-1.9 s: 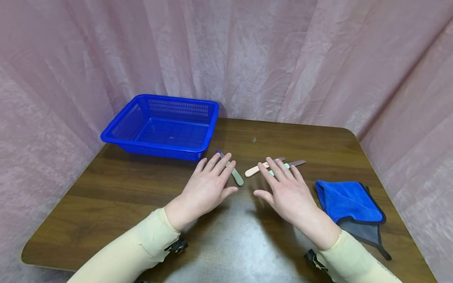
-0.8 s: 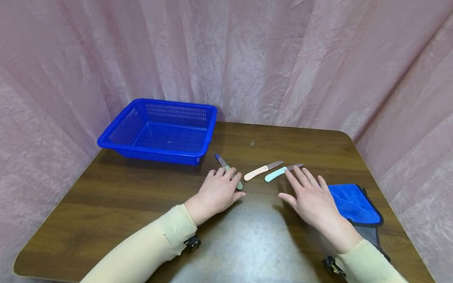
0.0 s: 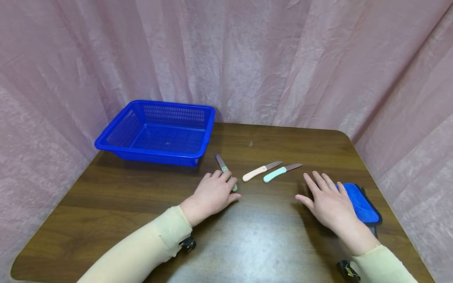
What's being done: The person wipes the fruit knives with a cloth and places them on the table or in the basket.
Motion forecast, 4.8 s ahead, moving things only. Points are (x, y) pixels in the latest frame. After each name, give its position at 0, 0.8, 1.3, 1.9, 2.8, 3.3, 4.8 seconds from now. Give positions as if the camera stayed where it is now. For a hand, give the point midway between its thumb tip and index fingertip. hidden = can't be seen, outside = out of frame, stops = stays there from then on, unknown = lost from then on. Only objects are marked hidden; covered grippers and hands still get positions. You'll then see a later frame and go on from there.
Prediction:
fruit knife with sage-green handle: (225, 170) (222, 168) (223, 166) (223, 168) (223, 168) (226, 163) (227, 154)
blue and gray cloth: (360, 208) (360, 208) (350, 196) (352, 195) (340, 211) (334, 212) (277, 181)
left hand: (236, 187) (224, 187) (221, 179) (219, 177) (214, 173) (218, 168) (218, 160)
right hand: (297, 185) (307, 190) (320, 186) (315, 196) (314, 197) (315, 195) (275, 156)

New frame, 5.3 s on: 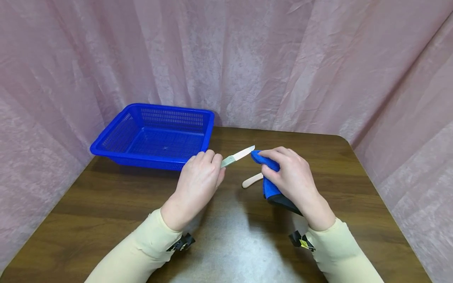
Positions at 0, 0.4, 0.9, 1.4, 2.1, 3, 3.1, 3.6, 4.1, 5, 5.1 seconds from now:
blue and gray cloth: (273, 187) (262, 188) (257, 190) (255, 192) (258, 191) (271, 185) (271, 185) (270, 184) (256, 191) stops
right hand: (259, 160) (248, 163) (243, 164) (241, 165) (246, 164) (261, 158) (262, 158) (262, 156) (243, 161) stops

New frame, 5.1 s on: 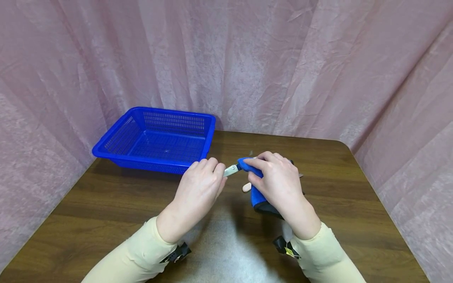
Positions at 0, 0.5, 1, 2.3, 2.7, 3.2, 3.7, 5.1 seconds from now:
blue and gray cloth: (258, 194) (264, 190) (270, 187) (256, 195) (257, 195) (265, 190) (269, 188) (267, 192)
right hand: (245, 166) (253, 162) (261, 158) (244, 167) (245, 167) (253, 162) (260, 160) (257, 164)

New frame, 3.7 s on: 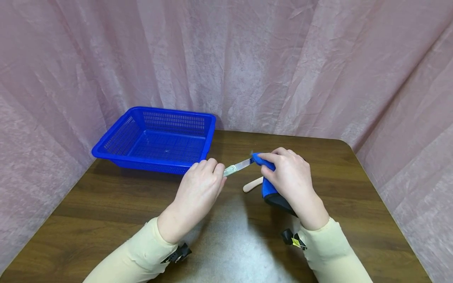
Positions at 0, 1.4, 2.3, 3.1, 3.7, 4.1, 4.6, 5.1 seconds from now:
blue and gray cloth: (270, 188) (268, 193) (256, 197) (259, 195) (265, 191) (270, 189) (273, 187) (256, 197)
right hand: (260, 160) (257, 164) (244, 170) (247, 168) (255, 163) (262, 161) (264, 159) (244, 169)

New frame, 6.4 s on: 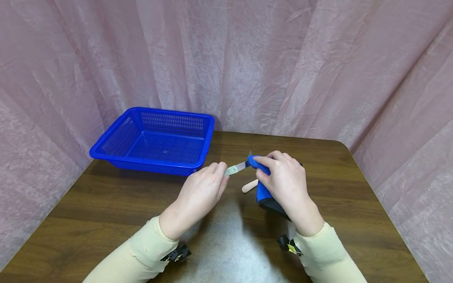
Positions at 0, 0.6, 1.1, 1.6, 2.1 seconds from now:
fruit knife with sage-green handle: (231, 170) (231, 169) (230, 169) (227, 168) (217, 163)
blue and gray cloth: (263, 191) (269, 188) (272, 187) (274, 188) (270, 189)
left hand: (223, 175) (222, 175) (222, 174) (219, 170) (208, 167)
right hand: (255, 163) (261, 160) (265, 159) (266, 160) (261, 162)

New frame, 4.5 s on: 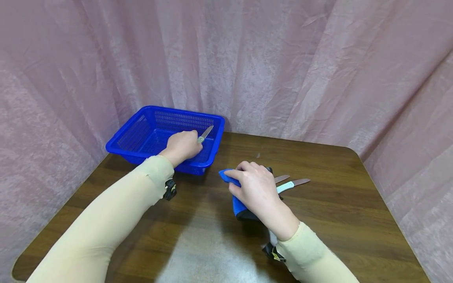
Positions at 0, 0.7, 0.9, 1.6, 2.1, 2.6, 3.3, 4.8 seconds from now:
fruit knife with sage-green handle: (201, 139) (200, 142) (202, 144) (202, 145) (202, 149) (202, 152) (201, 153) hidden
blue and gray cloth: (241, 204) (240, 204) (242, 204) (246, 200) (249, 200) (249, 200) (253, 200) (286, 201)
left hand: (194, 145) (193, 148) (195, 150) (196, 151) (197, 154) (197, 156) (197, 158) (211, 136)
right hand: (226, 177) (226, 177) (229, 177) (234, 173) (237, 173) (237, 173) (242, 172) (274, 174)

